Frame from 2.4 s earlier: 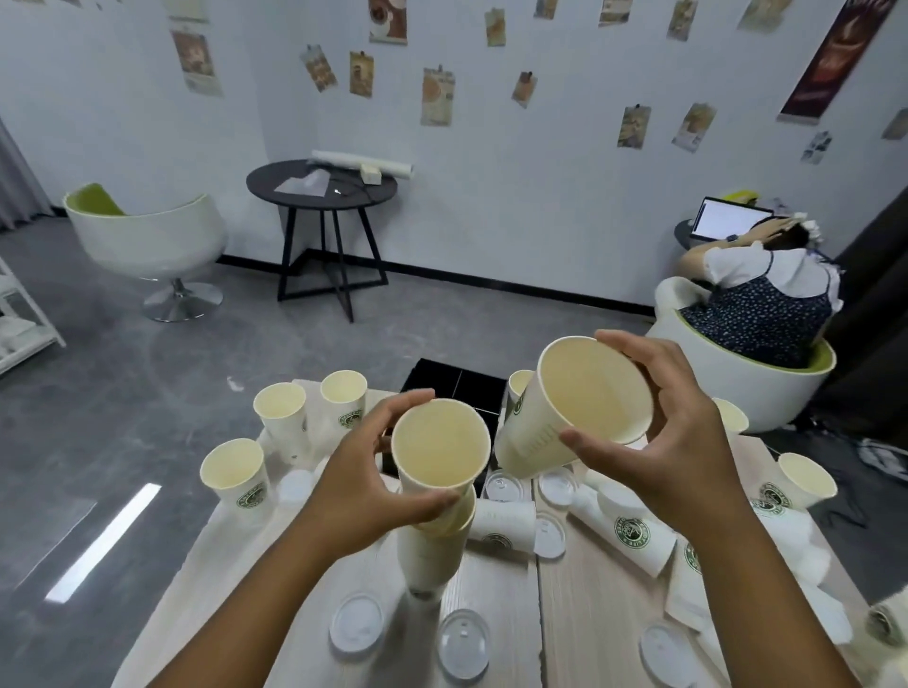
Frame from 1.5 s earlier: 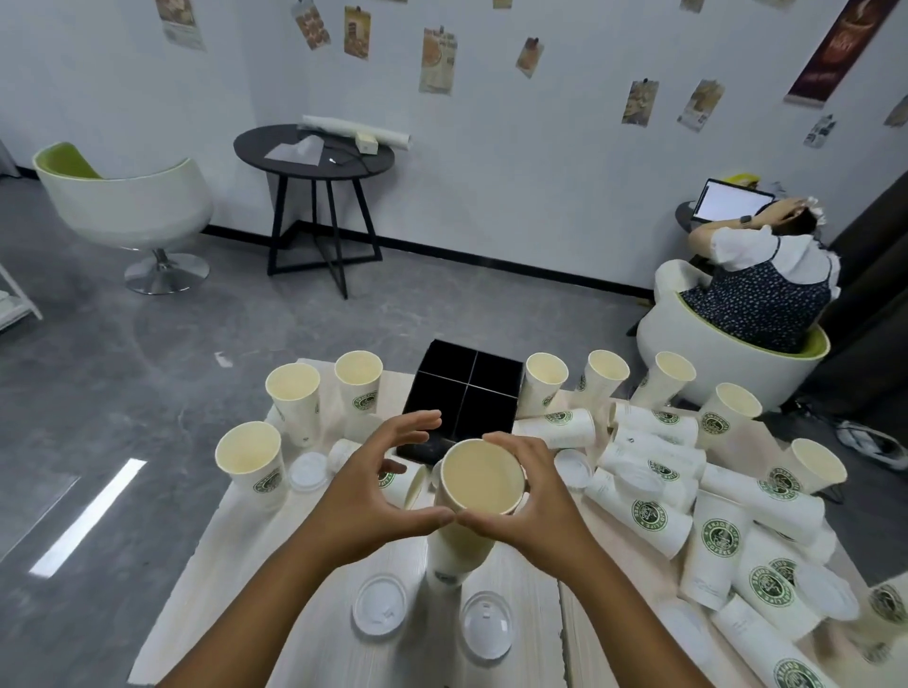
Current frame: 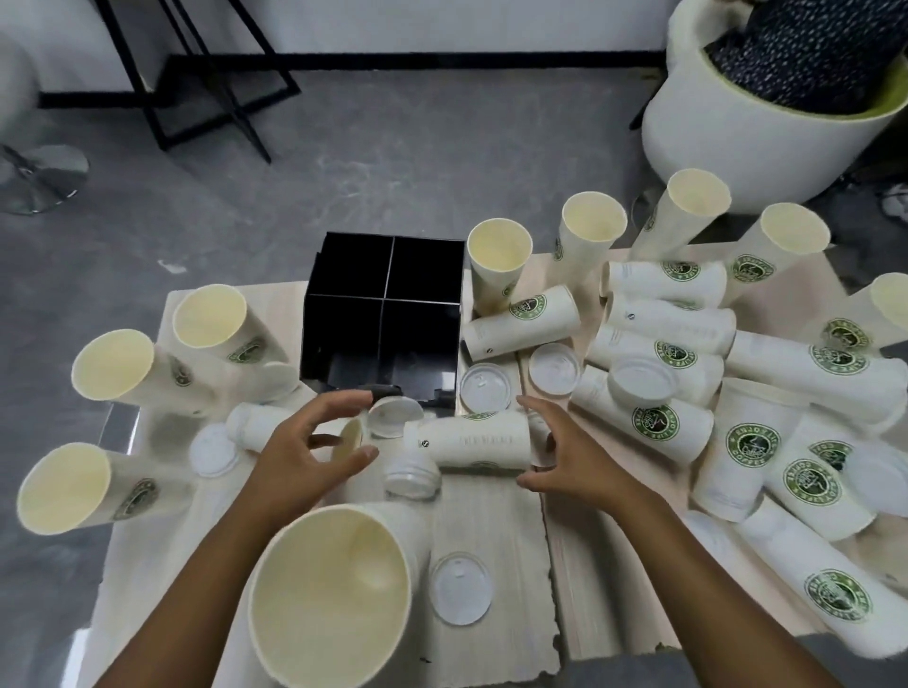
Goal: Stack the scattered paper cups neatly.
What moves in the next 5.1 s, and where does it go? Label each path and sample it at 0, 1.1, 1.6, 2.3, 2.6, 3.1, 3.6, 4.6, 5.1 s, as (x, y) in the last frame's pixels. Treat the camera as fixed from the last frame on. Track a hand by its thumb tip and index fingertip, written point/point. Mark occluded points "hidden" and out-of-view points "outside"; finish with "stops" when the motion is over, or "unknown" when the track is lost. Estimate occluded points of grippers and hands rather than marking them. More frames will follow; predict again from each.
tall stack of paper cups: (355, 582) (355, 582) (355, 582) (355, 582) (355, 582) (355, 582) (366, 572) (371, 537) (335, 292)
white paper cup with green logo: (291, 434) (304, 442) (249, 395) outside outside outside (314, 615) hidden hidden
white paper cup with green logo: (468, 441) (484, 424) (386, 451) outside outside hidden hidden hidden hidden
left hand: (376, 451)/(370, 400) (339, 481)/(346, 411) (267, 471)/(197, 347) unknown
right hand: (519, 480)/(516, 400) (487, 473)/(509, 365) (413, 538)/(469, 279) outside/(177, 612) outside/(253, 570) outside/(296, 590) outside/(368, 540) (309, 680)/(359, 558) (212, 344)/outside

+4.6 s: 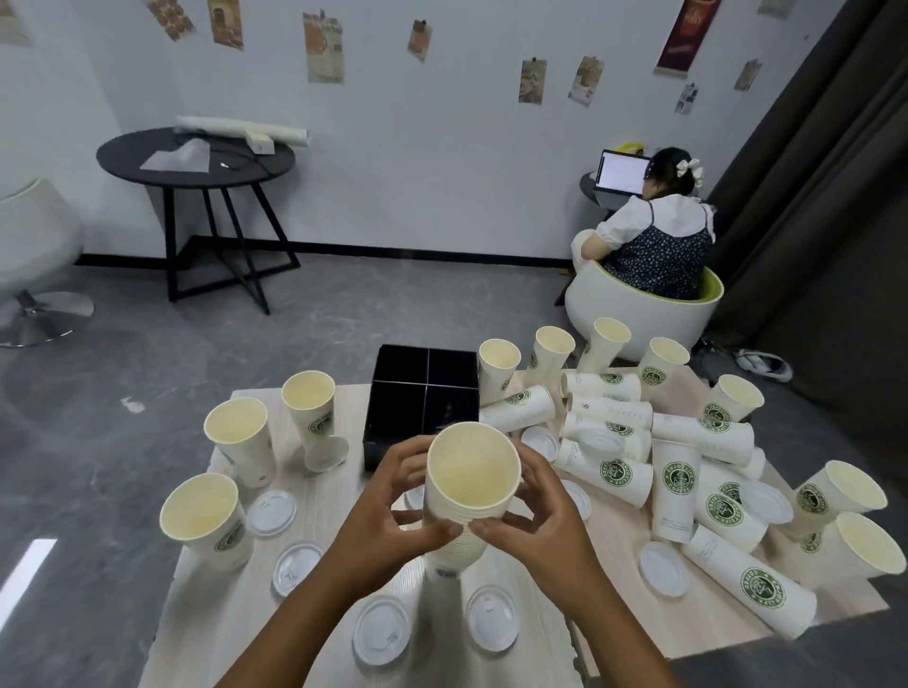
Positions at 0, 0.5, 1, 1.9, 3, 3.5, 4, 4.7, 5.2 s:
tall stack of paper cups: (461, 504) (487, 327) (474, 285) (463, 321) stops
left hand: (465, 523)/(437, 439) (492, 291)/(463, 223) (484, 241)/(469, 202) (478, 315)/(442, 263) (259, 529)/(177, 490) (271, 497)/(221, 451) (459, 462)/(437, 403) (604, 399)/(576, 360) (573, 378)/(547, 346)
right hand: (470, 525)/(500, 442) (506, 310)/(544, 232) (485, 264)/(513, 212) (477, 318)/(504, 273) (332, 471)/(324, 405) (305, 480)/(309, 416) (505, 448)/(528, 398) (630, 393)/(635, 356) (565, 361)/(585, 327)

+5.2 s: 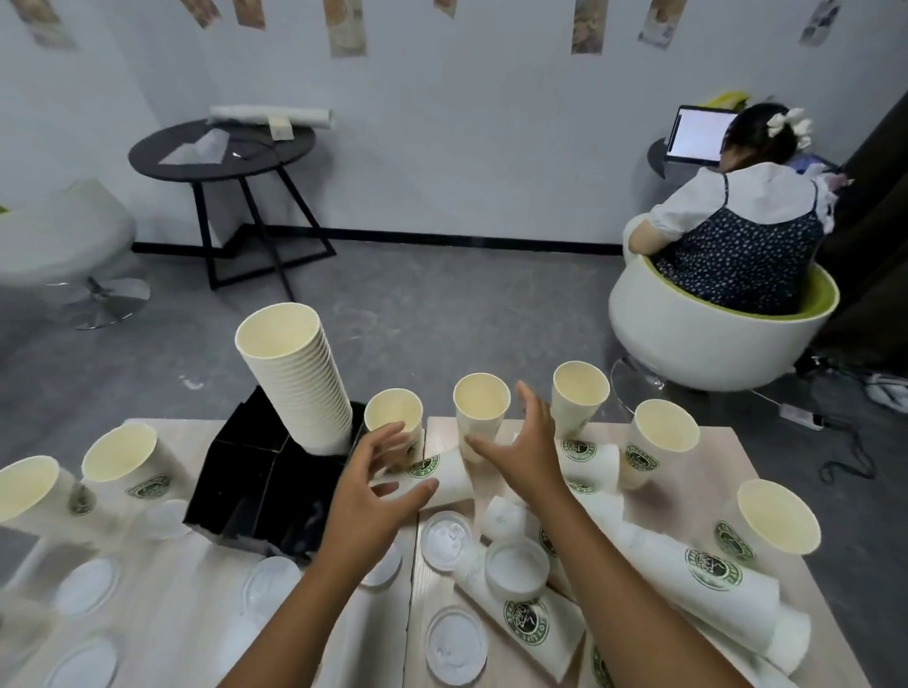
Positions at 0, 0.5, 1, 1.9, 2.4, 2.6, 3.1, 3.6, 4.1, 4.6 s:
white paper cup with green logo: (480, 411) (475, 408) (421, 521) (342, 629) (337, 627) (341, 629) (317, 638) hidden hidden hidden
white paper cup with green logo: (394, 423) (394, 423) (394, 423) (394, 423) (398, 426) (398, 423) (356, 548) (350, 615) (346, 633) (346, 633)
white paper cup with green logo: (430, 481) (430, 481) (430, 481) (430, 481) (430, 481) (430, 481) (430, 481) (430, 481) (405, 473) (403, 469)
left hand: (434, 486)/(403, 429) (414, 487)/(393, 435) (357, 589)/(330, 513) (329, 654)/(314, 551) outside/(342, 565) (354, 687)/(346, 572) (341, 680)/(323, 576) outside/(314, 577) (335, 546)/(319, 464) (354, 500)/(345, 448)
right hand: (467, 438)/(517, 383) (456, 420)/(493, 379) (400, 563)/(439, 472) (361, 606)/(395, 529) (374, 447)/(411, 393) (372, 442)/(405, 393) (313, 624)/(355, 505) outside/(356, 566) (424, 461)/(451, 440) (412, 435)/(422, 417)

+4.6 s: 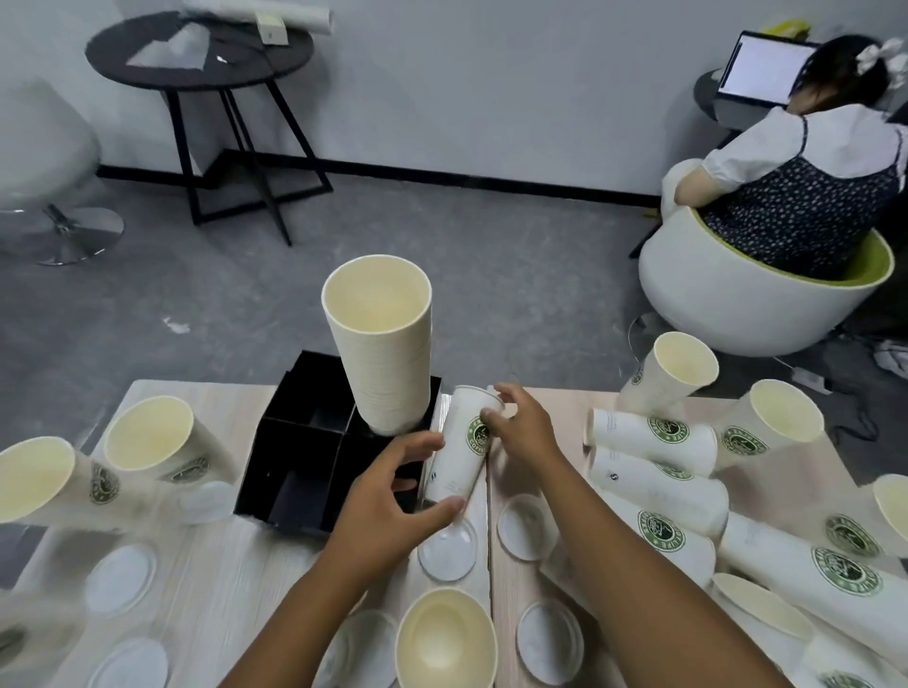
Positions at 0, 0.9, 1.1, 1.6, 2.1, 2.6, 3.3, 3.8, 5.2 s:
white paper cup with green logo: (463, 444) (486, 558) (467, 632) (441, 673) (441, 673) (441, 673) (441, 673) (441, 673) hidden
white paper cup with green logo: (759, 621) (759, 621) (759, 621) (759, 621) (759, 621) (759, 621) (746, 657) outside outside
left hand: (457, 501)/(441, 439) (484, 672)/(437, 545) outside/(426, 648) outside/(378, 660) outside/(436, 664) outside outside outside outside/(403, 620)
right hand: (484, 411)/(492, 390) (554, 681)/(561, 686) outside outside outside outside (749, 686)/(801, 621) outside/(628, 671) outside/(497, 621)

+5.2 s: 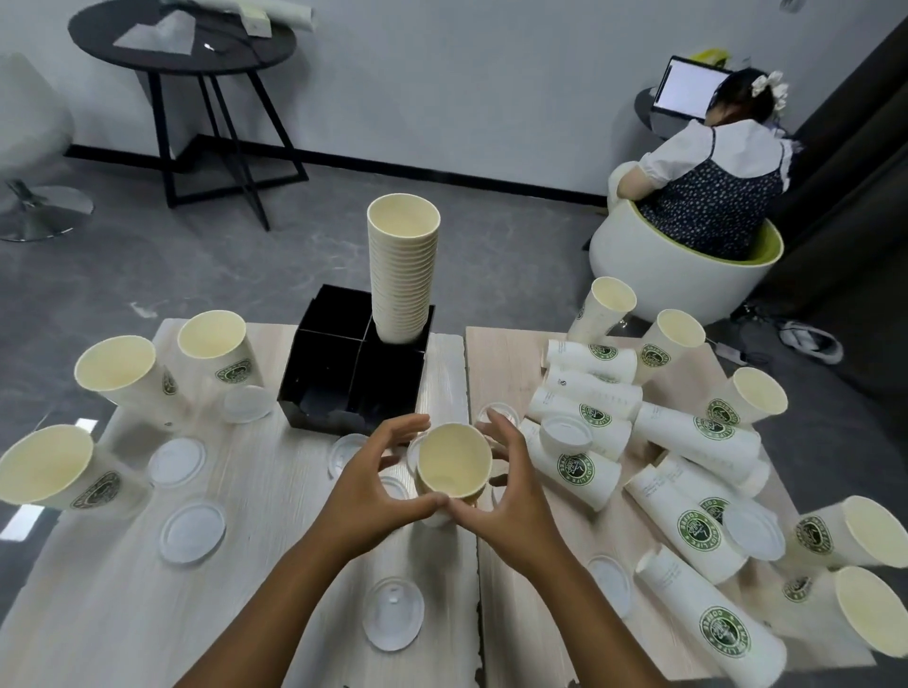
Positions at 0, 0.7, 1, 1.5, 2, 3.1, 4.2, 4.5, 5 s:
white paper cup with green logo: (712, 619) (712, 619) (712, 619) (712, 619) (804, 648) (710, 553) (507, 442) (467, 449) (451, 473)
white paper cup with green logo: (687, 522) (687, 522) (687, 522) (687, 522) (687, 522) (690, 522) (632, 402) (608, 391) (509, 411)
left hand: (451, 500)/(426, 419) (523, 508)/(520, 439) (632, 556)/(638, 486) (765, 669)/(773, 600) outside/(777, 634) (692, 592)/(698, 512) (565, 506)/(505, 396) (499, 497)/(460, 414) (469, 507)/(423, 413)
right hand: (434, 501)/(486, 412) (563, 522)/(595, 472) (660, 579)/(705, 534) (798, 684)/(830, 639) outside/(837, 651) (721, 571)/(732, 569) (691, 431)/(710, 430) (664, 414)/(679, 415) (562, 445)/(565, 436)

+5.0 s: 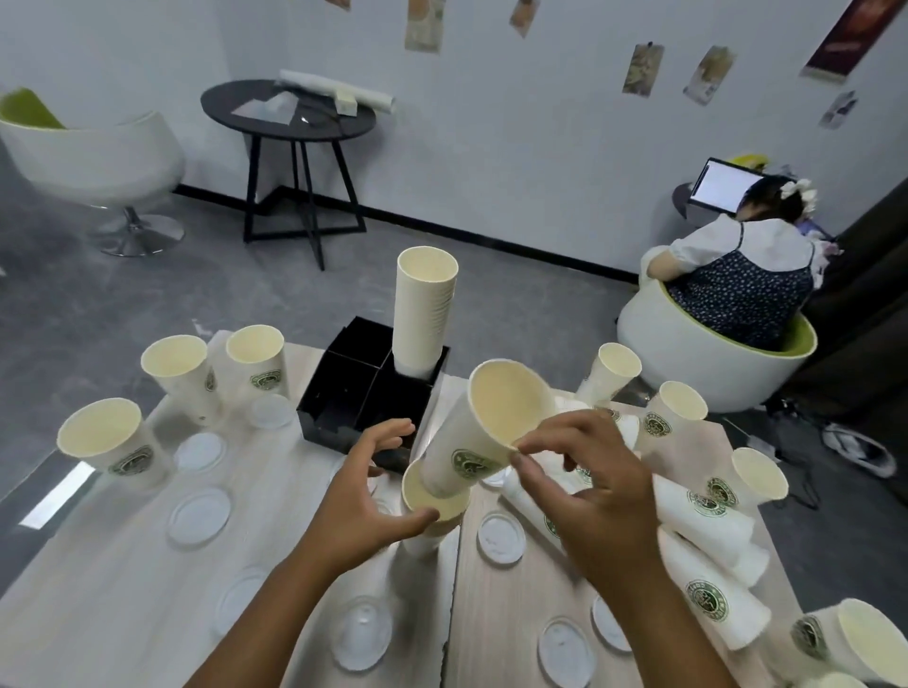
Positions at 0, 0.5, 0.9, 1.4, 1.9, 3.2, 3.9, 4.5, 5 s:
white paper cup with green logo: (539, 514) (539, 514) (539, 514) (539, 514) (536, 501) (445, 445) (429, 501) hidden hidden
white paper cup with green logo: (575, 477) (575, 477) (575, 477) (575, 477) (577, 472) (551, 386) (478, 424) (437, 484) (437, 484)
left hand: (439, 516)/(412, 424) (459, 518)/(438, 416) (610, 557)/(611, 487) (604, 566)/(594, 538) (571, 537)/(574, 533) (410, 411)/(414, 406) (408, 453)/(407, 408) (462, 492)/(460, 436) (626, 541)/(636, 493)
right hand: (517, 458)/(519, 450) (504, 514)/(517, 484) (622, 524)/(644, 498) (619, 529)/(628, 517) (605, 505)/(608, 503) (588, 420)/(585, 412) (498, 456)/(502, 449) (478, 511)/(494, 480) (668, 571)/(702, 548)

